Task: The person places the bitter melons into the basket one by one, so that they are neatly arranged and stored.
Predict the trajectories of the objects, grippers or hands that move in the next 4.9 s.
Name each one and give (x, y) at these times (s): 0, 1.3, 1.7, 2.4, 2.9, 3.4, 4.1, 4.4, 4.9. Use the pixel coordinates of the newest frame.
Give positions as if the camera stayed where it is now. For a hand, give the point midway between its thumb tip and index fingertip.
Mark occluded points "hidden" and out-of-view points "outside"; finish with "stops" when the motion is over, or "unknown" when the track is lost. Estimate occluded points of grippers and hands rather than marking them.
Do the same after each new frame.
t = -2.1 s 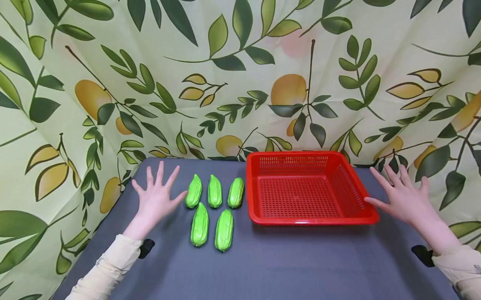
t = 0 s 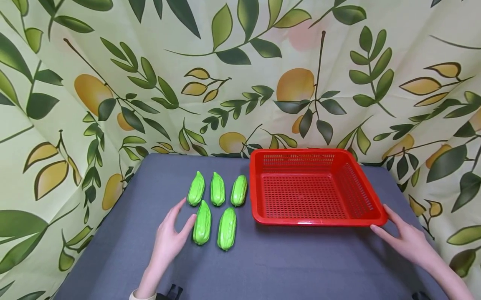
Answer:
green bitter melon: (202, 223) (203, 223) (202, 222) (197, 212) (208, 197) (225, 183) (246, 171) (256, 161) (270, 150)
left hand: (191, 209) (202, 228) (202, 229) (197, 220) (208, 205) (226, 191) (250, 177) (258, 166) (273, 154)

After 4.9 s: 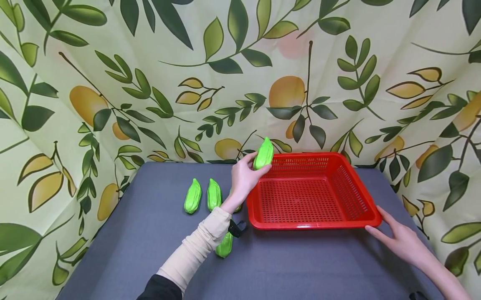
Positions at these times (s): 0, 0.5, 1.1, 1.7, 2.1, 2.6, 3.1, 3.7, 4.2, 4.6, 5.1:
green bitter melon: (264, 155) (278, 150) (282, 159) (280, 167) (276, 174) (270, 182) (269, 189) stops
left hand: (267, 159) (282, 154) (287, 162) (284, 170) (280, 176) (275, 187) (276, 190) (274, 188) (280, 172) (271, 161) (265, 163)

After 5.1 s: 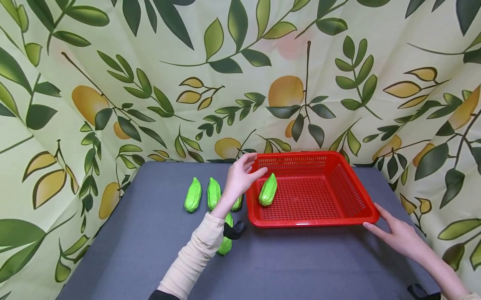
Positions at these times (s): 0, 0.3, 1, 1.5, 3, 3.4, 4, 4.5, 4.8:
green bitter melon: (225, 234) (225, 234) (225, 234) (225, 234) (225, 234) (225, 234) (227, 225) stops
left hand: (264, 162) (258, 165) (233, 184) (223, 199) (222, 228) (224, 232) stops

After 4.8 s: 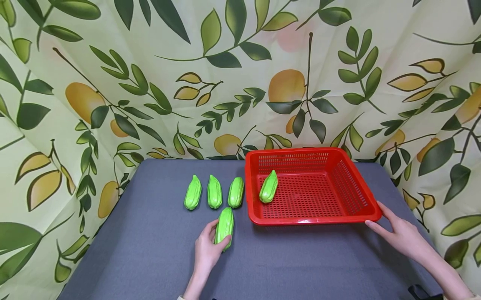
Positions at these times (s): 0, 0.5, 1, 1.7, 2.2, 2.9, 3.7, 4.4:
green bitter melon: (224, 228) (222, 219) (223, 211) (237, 201) (244, 200) (255, 192) (258, 180) (267, 166)
left hand: (226, 231) (223, 220) (225, 213) (239, 203) (246, 201) (257, 191) (260, 178) (269, 164)

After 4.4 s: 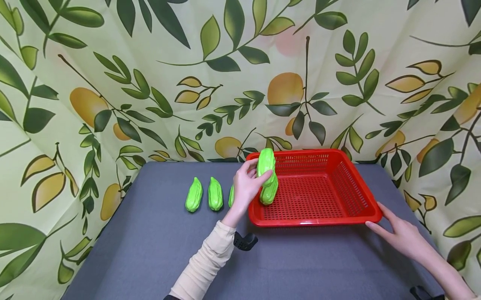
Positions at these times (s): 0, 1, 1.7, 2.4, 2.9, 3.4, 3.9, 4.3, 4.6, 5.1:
green bitter melon: (266, 167) (271, 156) (276, 149) (287, 149) (295, 161) (297, 173) (294, 180) (292, 183) (290, 183) (286, 184)
left hand: (269, 165) (275, 154) (279, 148) (291, 148) (298, 160) (301, 172) (299, 180) (298, 182) (295, 182) (291, 181)

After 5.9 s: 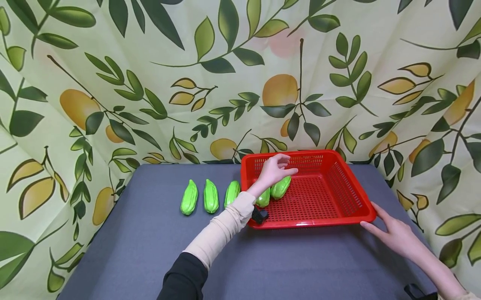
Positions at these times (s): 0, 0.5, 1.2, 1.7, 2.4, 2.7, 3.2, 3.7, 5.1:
left hand: (297, 165) (294, 159) (278, 160) (264, 163) (238, 167) (228, 169) (218, 177) (212, 184) (177, 195)

